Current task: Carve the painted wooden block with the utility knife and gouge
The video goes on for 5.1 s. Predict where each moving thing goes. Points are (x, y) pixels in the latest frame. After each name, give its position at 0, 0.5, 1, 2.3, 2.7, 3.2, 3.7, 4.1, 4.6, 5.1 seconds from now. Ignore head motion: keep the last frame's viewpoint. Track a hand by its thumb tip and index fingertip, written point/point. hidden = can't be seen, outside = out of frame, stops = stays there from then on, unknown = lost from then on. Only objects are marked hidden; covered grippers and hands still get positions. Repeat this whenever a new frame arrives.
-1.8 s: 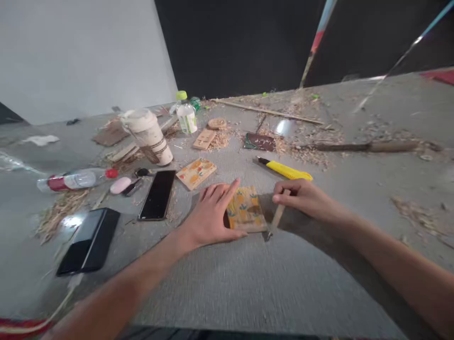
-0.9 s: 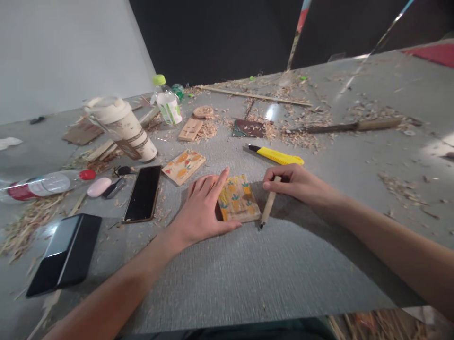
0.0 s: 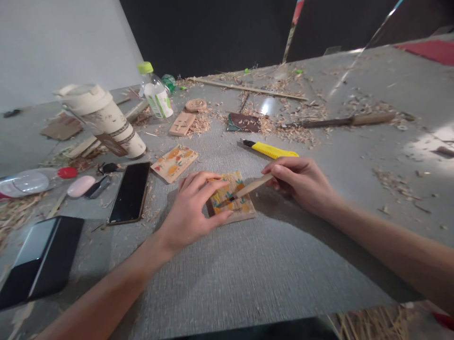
painted wooden block with fruit pattern: (233, 198) (233, 198) (233, 198) (233, 197) (232, 201) (235, 221) (227, 200) stops
small wooden-handled gouge: (250, 188) (246, 188) (242, 183) (261, 162) (259, 159) (260, 164) (263, 159) (263, 160) (262, 164) (263, 165)
left hand: (231, 208)/(229, 187) (222, 196)/(220, 202) (214, 188)/(215, 197) (234, 221)/(222, 173) (227, 207)/(213, 155) (235, 253)/(241, 189) (231, 226)/(211, 158) (231, 227)/(227, 178) (227, 206)/(220, 169) (220, 199)/(220, 173)
right hand: (267, 167)/(264, 176) (264, 174)/(258, 176) (261, 177)/(259, 178) (275, 155)/(275, 164) (278, 151)/(278, 161) (278, 152)/(279, 161) (282, 150)/(277, 158) (280, 149)/(284, 159) stops

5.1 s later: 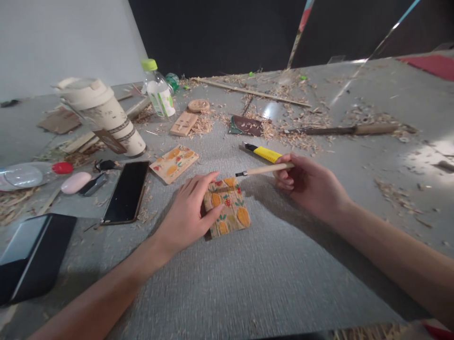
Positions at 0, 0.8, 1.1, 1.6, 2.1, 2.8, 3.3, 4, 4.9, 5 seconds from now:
painted wooden block with fruit pattern: (226, 207) (226, 201) (210, 183) (218, 185) (218, 185) (222, 190) (229, 195) (227, 193) (214, 190) (217, 195)
left hand: (219, 203)/(220, 176) (229, 223)/(228, 178) (194, 178)/(191, 154) (209, 190)/(202, 166) (217, 199)/(202, 165) (217, 206)/(212, 174) (222, 211)/(216, 177) (221, 210)/(216, 177) (194, 174)/(201, 180) (196, 177)/(201, 179)
right hand: (286, 154)/(284, 164) (289, 152)/(288, 163) (291, 151)/(290, 161) (290, 152)/(288, 162) (289, 154)/(282, 164) (286, 155)/(284, 165) (285, 157)/(281, 166) (283, 158)/(276, 169) (288, 153)/(286, 162) (287, 154)/(285, 162)

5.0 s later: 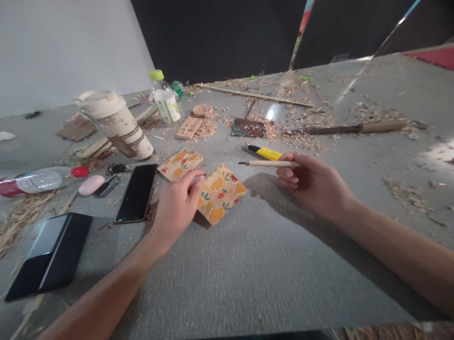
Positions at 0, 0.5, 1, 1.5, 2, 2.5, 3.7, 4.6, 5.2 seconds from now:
painted wooden block with fruit pattern: (221, 195) (227, 199) (225, 192) (222, 189) (231, 210) stops
painted wooden block with fruit pattern: (180, 164) (180, 164) (180, 164) (180, 164) (171, 162) (194, 158) (194, 174) stops
left hand: (201, 178)/(207, 180) (203, 183)/(213, 182) (209, 184)/(206, 174) (220, 196)/(223, 184) (212, 180)/(210, 165) (179, 143)/(208, 148) (174, 158)/(200, 156) stops
right hand: (288, 154)/(287, 162) (290, 155)/(288, 163) (289, 156)/(286, 164) (296, 148)/(290, 160) (294, 149)/(288, 157) (292, 149)/(290, 159) (285, 155)/(288, 163) (290, 157)/(283, 165) (288, 158)/(280, 166)

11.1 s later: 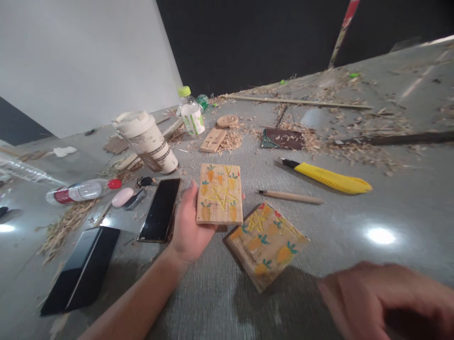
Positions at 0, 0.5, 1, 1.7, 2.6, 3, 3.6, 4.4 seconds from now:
small wooden-handled gouge: (289, 196) (289, 196) (289, 196) (289, 196) (289, 196) (289, 196) (289, 196) (296, 205)
left hand: (196, 176)/(221, 172) (196, 175)/(224, 173) (196, 175)/(224, 174) (195, 175)/(225, 173) (194, 175)/(223, 174) (195, 176)/(224, 173) (196, 176)/(223, 172) (199, 179)/(230, 176)

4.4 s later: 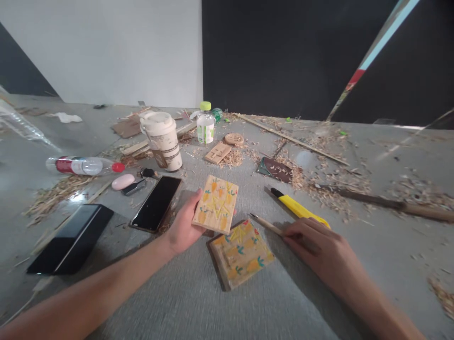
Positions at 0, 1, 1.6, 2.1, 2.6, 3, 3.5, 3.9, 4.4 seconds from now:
small wooden-handled gouge: (273, 228) (275, 228) (271, 230) (270, 231) (271, 232) (271, 232) (271, 232) (267, 227) (264, 229)
right hand: (286, 235)/(284, 239) (284, 234)/(280, 231) (283, 239)/(279, 233) (282, 240)/(279, 236) (263, 271)/(263, 232) (244, 279)/(241, 219) (283, 224)/(274, 219) (270, 230)/(268, 227) (267, 234)/(267, 232)

